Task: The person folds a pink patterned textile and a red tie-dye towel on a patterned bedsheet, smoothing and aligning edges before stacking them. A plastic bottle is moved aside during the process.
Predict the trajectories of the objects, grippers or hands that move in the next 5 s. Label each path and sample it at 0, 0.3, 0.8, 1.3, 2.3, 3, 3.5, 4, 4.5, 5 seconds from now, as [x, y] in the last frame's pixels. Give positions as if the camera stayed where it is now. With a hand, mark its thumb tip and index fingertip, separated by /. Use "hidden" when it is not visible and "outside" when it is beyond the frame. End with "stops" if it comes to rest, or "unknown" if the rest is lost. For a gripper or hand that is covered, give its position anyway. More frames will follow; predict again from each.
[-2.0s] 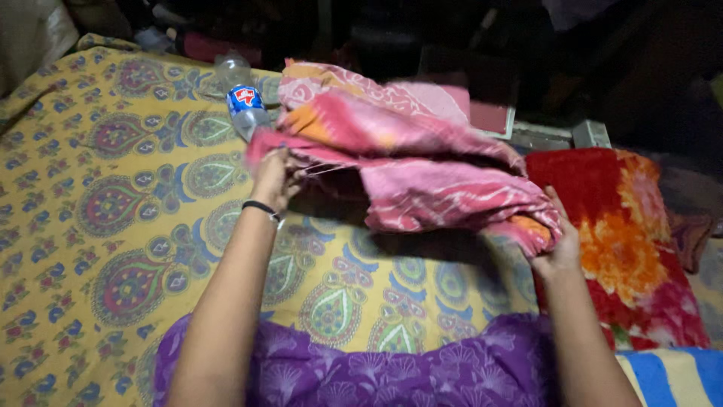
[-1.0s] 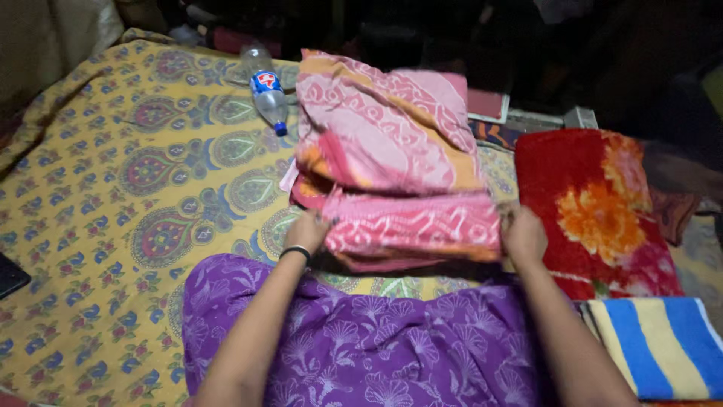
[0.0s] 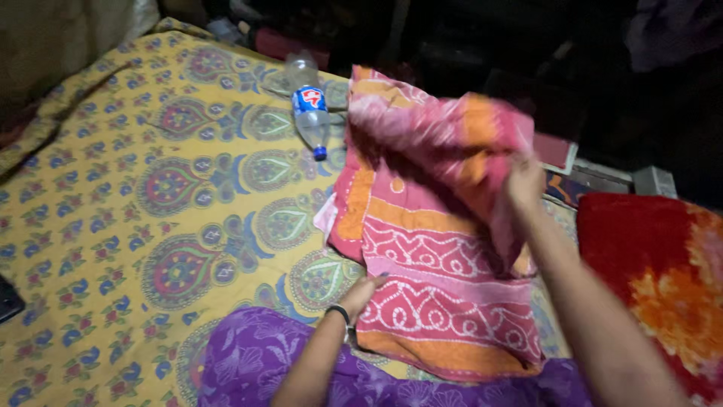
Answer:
pink and orange patterned cloth: [435, 220] [454, 198] [447, 190] [456, 187] [443, 182] [433, 194] [435, 195] [420, 231] [434, 213] [437, 197]
left hand: [384, 278]/[386, 278] [387, 244]/[385, 242] [415, 177]/[420, 186] [407, 137]/[419, 142] [370, 208]/[360, 208] [338, 232]/[332, 228] [369, 232]/[348, 222] [293, 238]/[285, 231] [407, 152]/[404, 140] [390, 156]/[391, 142]
right hand: [513, 156]/[516, 155] [593, 118]/[596, 96] [479, 192]/[475, 179] [466, 271]/[489, 226] [544, 255]/[550, 225] [524, 292]/[510, 260] [506, 267]/[521, 268] [519, 303]/[526, 295] [473, 184]/[489, 146] [511, 188]/[506, 174]

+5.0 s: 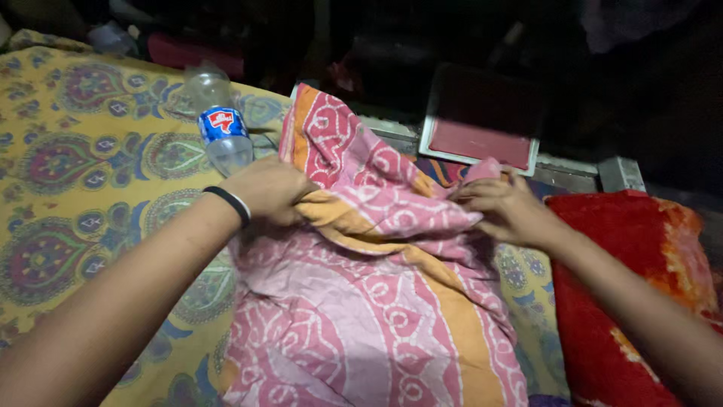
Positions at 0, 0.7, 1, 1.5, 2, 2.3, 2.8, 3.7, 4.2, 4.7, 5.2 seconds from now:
pink and orange patterned cloth: [378, 260] [392, 244] [406, 243] [385, 254] [377, 245] [375, 247] [364, 258] [492, 265] [490, 269] [508, 240] [468, 243]
left hand: [306, 221]/[305, 198] [296, 116]/[291, 108] [367, 180]/[362, 135] [274, 323]/[288, 307] [284, 253]/[269, 237] [270, 251]/[290, 245] [370, 243]/[361, 210] [300, 297]/[265, 285] [349, 245]/[362, 238] [307, 244]/[274, 231] [190, 287]/[195, 286]
right hand: [468, 229]/[460, 209] [531, 181]/[536, 166] [472, 216]/[504, 186] [468, 299]/[499, 268] [366, 363]/[374, 299] [364, 354]/[366, 298] [470, 215]/[485, 197] [423, 341]/[440, 286] [389, 287]/[401, 259] [688, 122]/[636, 105] [662, 43]/[625, 39]

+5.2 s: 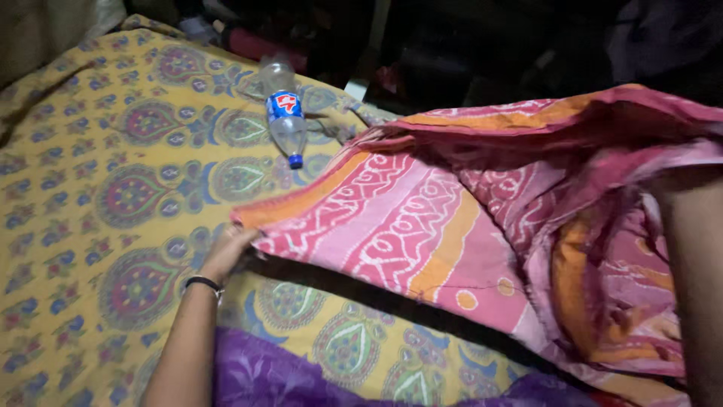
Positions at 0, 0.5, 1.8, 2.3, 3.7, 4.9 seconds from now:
pink and orange patterned cloth: [508, 232] [517, 257] [522, 263] [518, 250] [523, 254] [571, 268]
left hand: [259, 230]/[261, 232] [317, 249]/[330, 241] [292, 216]/[278, 210] [291, 159]/[279, 147] [343, 202]/[336, 202] [393, 125]/[395, 123]
right hand: [706, 91]/[674, 84] [362, 231]/[354, 233] [399, 309]/[396, 265] [642, 352]/[637, 325] outside outside

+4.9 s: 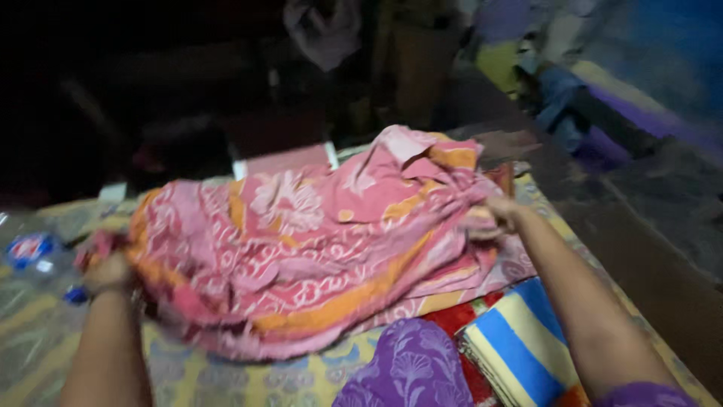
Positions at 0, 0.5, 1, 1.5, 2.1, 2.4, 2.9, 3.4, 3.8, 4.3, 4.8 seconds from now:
pink and orange patterned cloth: [322, 243] [322, 204] [309, 249] [290, 249] [295, 256] [278, 264] [291, 271] [225, 226] [198, 219] [69, 148] [186, 271]
left hand: [80, 244]/[89, 237] [9, 262]/[23, 248] [31, 301]/[40, 298] outside [49, 358]/[56, 365] [9, 329]/[11, 328] outside outside outside outside outside
right hand: [466, 178]/[465, 187] [546, 154]/[548, 144] [469, 234]/[473, 232] [518, 220]/[527, 223] [453, 249]/[458, 250] [453, 235]/[453, 235] [436, 253]/[431, 253] [469, 145]/[458, 140] [448, 87]/[437, 85] [426, 18]/[411, 6] [376, 197]/[372, 198]

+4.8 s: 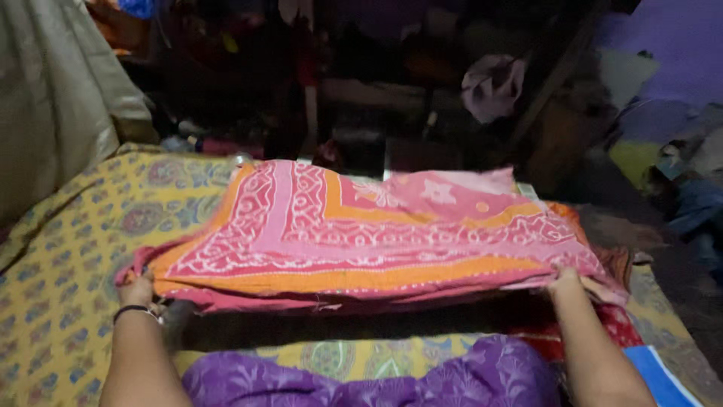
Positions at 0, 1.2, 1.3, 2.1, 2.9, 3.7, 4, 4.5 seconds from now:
pink and orange patterned cloth: [378, 240] [375, 199] [378, 218] [370, 230] [343, 272] [336, 266] [324, 262] [343, 274]
left hand: [151, 262]/[143, 262] [141, 156]/[142, 152] [179, 163]/[156, 153] [223, 257]/[237, 235] [242, 258]/[240, 243] [269, 231]/[270, 226] [258, 215]/[259, 212] [320, 262]/[310, 237]
right hand: [544, 246]/[536, 247] [557, 156]/[551, 156] [543, 172]/[538, 175] [505, 245]/[508, 250] [419, 252]/[426, 240] [393, 232]/[393, 224] [336, 275]/[336, 249] [408, 267]/[414, 241]

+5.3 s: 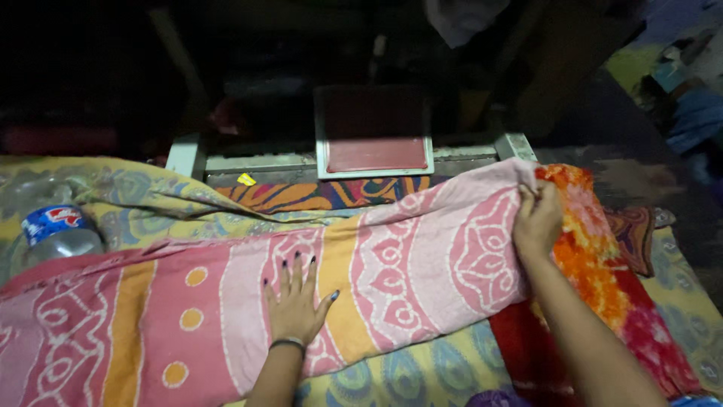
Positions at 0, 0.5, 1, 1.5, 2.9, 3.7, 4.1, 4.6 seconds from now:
pink and orange patterned cloth: [271, 300] [282, 302] [286, 304] [283, 293] [223, 307] [191, 323] [207, 314] [234, 313]
left hand: [335, 293]/[311, 258] [357, 288]/[343, 253] [255, 304]/[246, 269] outside [118, 318]/[84, 310] [86, 316]/[29, 306] [79, 317]/[24, 304] [41, 302]/[19, 313]
right hand: [525, 191]/[532, 194] [433, 278]/[432, 247] [472, 241]/[483, 209] [430, 273]/[453, 264] [131, 227]/[158, 233] [100, 289]/[105, 269] [114, 279]/[133, 273] [205, 253]/[222, 248]

